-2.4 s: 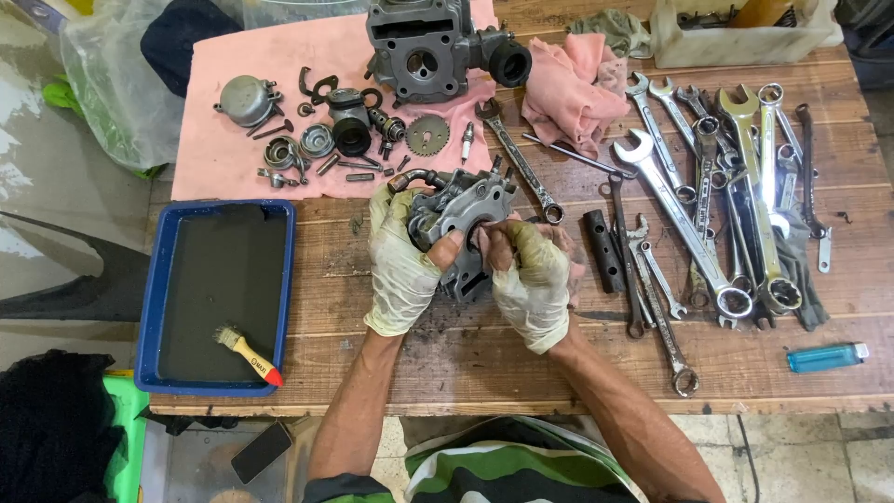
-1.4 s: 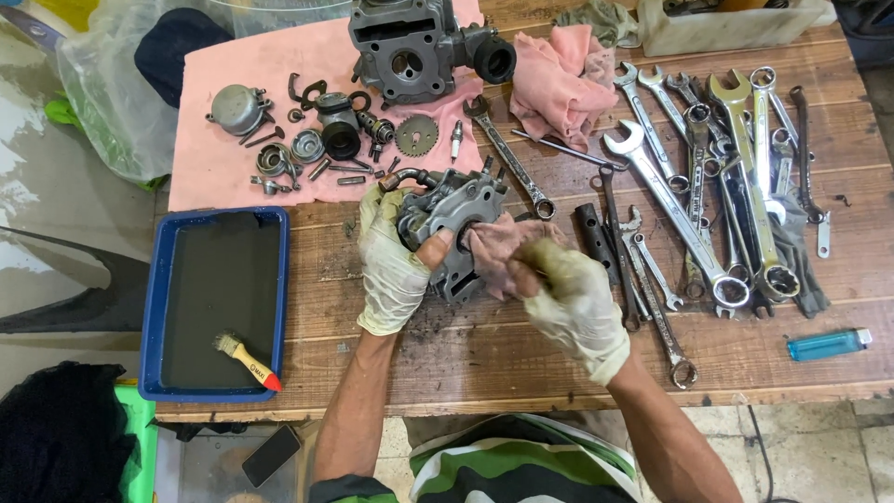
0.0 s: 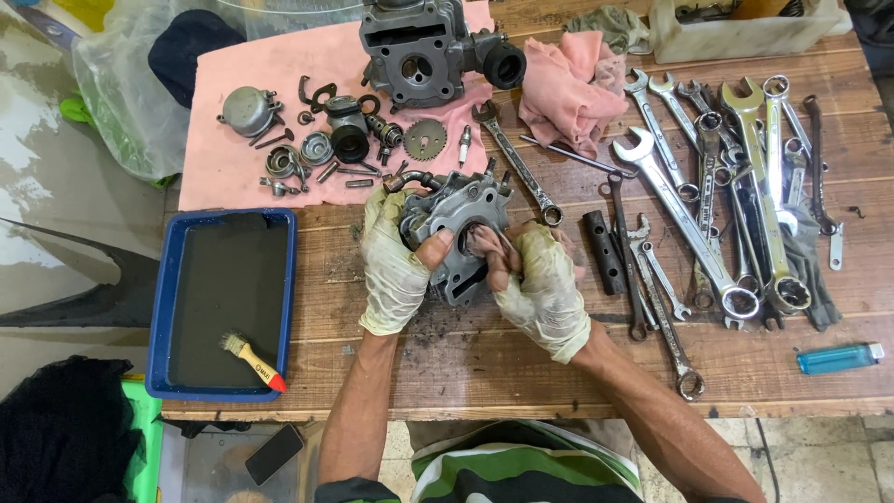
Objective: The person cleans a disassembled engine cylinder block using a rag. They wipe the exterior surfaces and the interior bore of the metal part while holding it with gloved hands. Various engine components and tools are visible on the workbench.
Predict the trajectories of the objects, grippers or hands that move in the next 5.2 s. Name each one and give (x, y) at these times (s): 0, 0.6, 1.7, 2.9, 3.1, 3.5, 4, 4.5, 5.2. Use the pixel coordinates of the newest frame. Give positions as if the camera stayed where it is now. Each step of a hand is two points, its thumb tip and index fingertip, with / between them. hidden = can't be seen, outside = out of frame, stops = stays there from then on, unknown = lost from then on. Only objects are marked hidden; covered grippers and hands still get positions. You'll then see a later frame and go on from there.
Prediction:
grey metal cylinder head: (458, 235) (456, 233) (463, 232) (473, 225) stops
small dirty pink rag: (506, 251) (532, 269) (523, 283) stops
thin metal pick: hidden hidden (526, 246) (545, 236) (546, 237) (537, 242) (528, 234) (506, 228) (501, 232)
left hand: (459, 226)/(427, 189) (446, 221)/(418, 185) (461, 225)/(413, 185) (469, 210)/(432, 174) stops
right hand: (494, 252)/(508, 253) (553, 262)/(558, 266) (524, 249)/(529, 229) (523, 248)/(532, 217) (525, 247)/(532, 223) (529, 245)/(529, 227) (524, 247)/(518, 238) (507, 232)/(506, 215) (508, 239)/(506, 223)

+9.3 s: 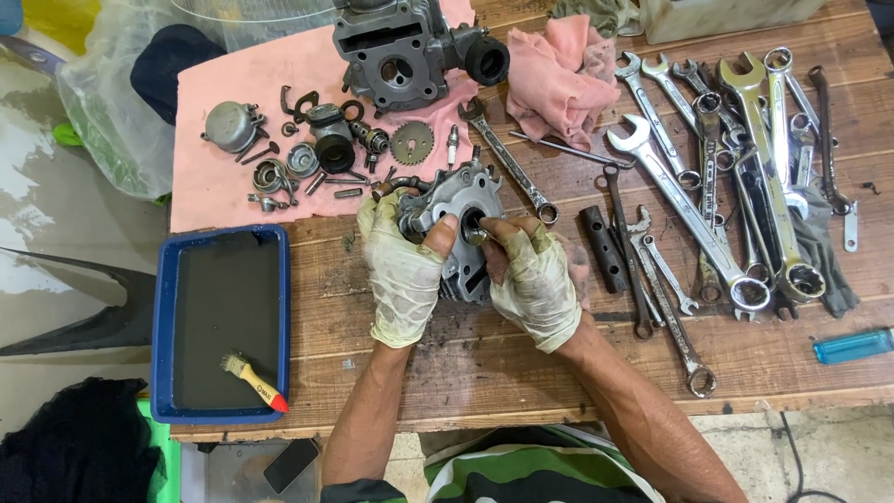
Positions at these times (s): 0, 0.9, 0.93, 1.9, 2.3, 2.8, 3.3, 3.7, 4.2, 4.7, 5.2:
right hand: (486, 235)/(479, 222) (494, 233)/(493, 214) (494, 234)/(493, 214) (494, 235)/(490, 221) (501, 239)/(495, 227) (493, 221)/(487, 220) (494, 231)/(494, 223) (488, 240)/(485, 228) (484, 233)/(483, 216) (480, 231)/(490, 206) (468, 228)/(480, 211)

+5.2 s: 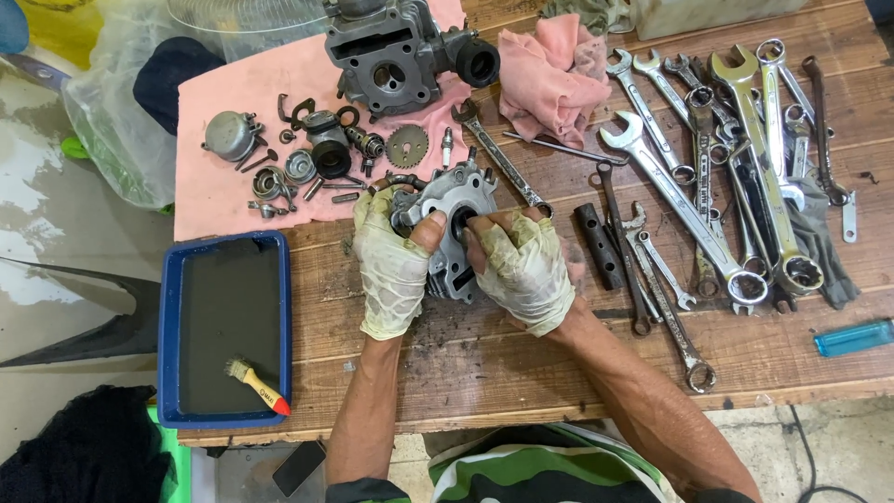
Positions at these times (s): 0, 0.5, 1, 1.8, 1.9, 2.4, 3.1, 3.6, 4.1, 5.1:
right hand: (462, 229)/(473, 212) (465, 234)/(466, 221) (480, 222)/(481, 210) (475, 231)/(475, 217) (480, 228)/(479, 219) (490, 221)/(490, 228) (493, 222)/(487, 233) (494, 220)/(488, 232) (485, 218)/(483, 227) (482, 220)/(485, 232)

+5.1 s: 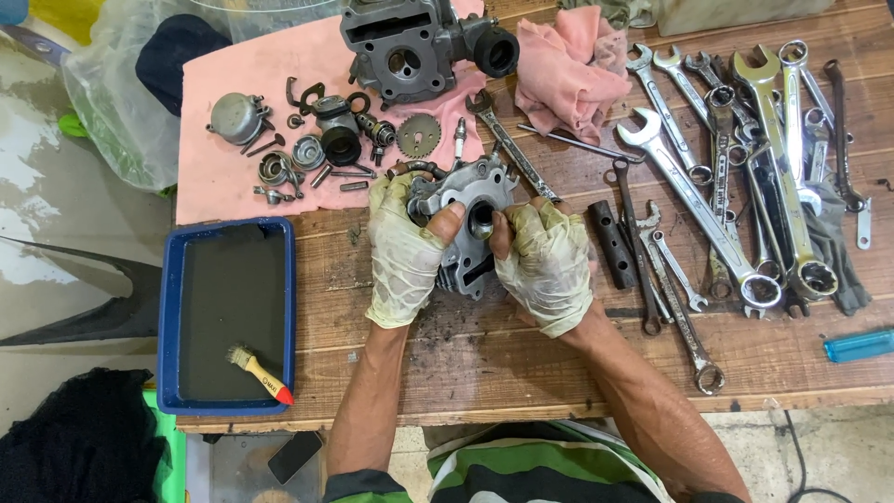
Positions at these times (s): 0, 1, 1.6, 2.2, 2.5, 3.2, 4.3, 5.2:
grey metal cylinder head: (467, 225) (468, 245) (504, 296) (515, 308) (516, 311) (513, 307) stops
thin metal pick: hidden hidden (582, 288) (606, 337) (600, 344) (603, 346) (559, 302) (560, 297)
left hand: (470, 201)/(427, 178) (465, 244)/(426, 193) (505, 303)/(462, 240) (510, 316)/(464, 253) (513, 316)/(470, 252) (511, 317)/(466, 255) (513, 310)/(470, 248) (514, 305)/(471, 246)
right hand: (497, 212)/(499, 224) (506, 238)/(507, 245) (566, 290)/(561, 286) (597, 333)/(586, 315) (578, 342)/(574, 331) (590, 353)/(573, 325) (558, 308)/(557, 300) (563, 298)/(554, 297)

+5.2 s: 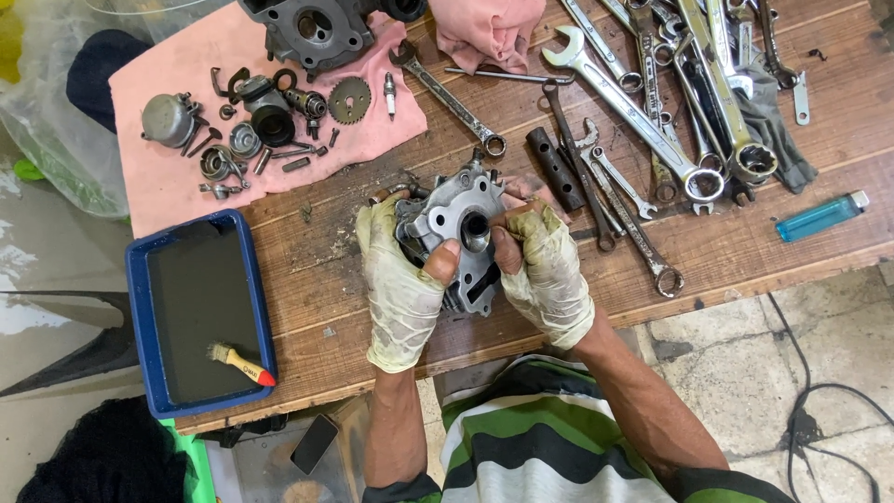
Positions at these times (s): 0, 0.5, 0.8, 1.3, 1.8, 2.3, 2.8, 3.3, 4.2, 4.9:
thin metal pick: (499, 224) (491, 219) (490, 219) (488, 219) (492, 222) (493, 219) (504, 212) (485, 235) (490, 232) hidden
right hand: (501, 224)/(494, 225) (480, 217)/(479, 220) (483, 221)/(482, 225) (483, 221)/(482, 224) (493, 226)/(487, 229) (493, 219)/(486, 225) (505, 203)/(495, 209) (492, 235)/(485, 240) (491, 230)/(485, 238) (471, 214)/(477, 220)

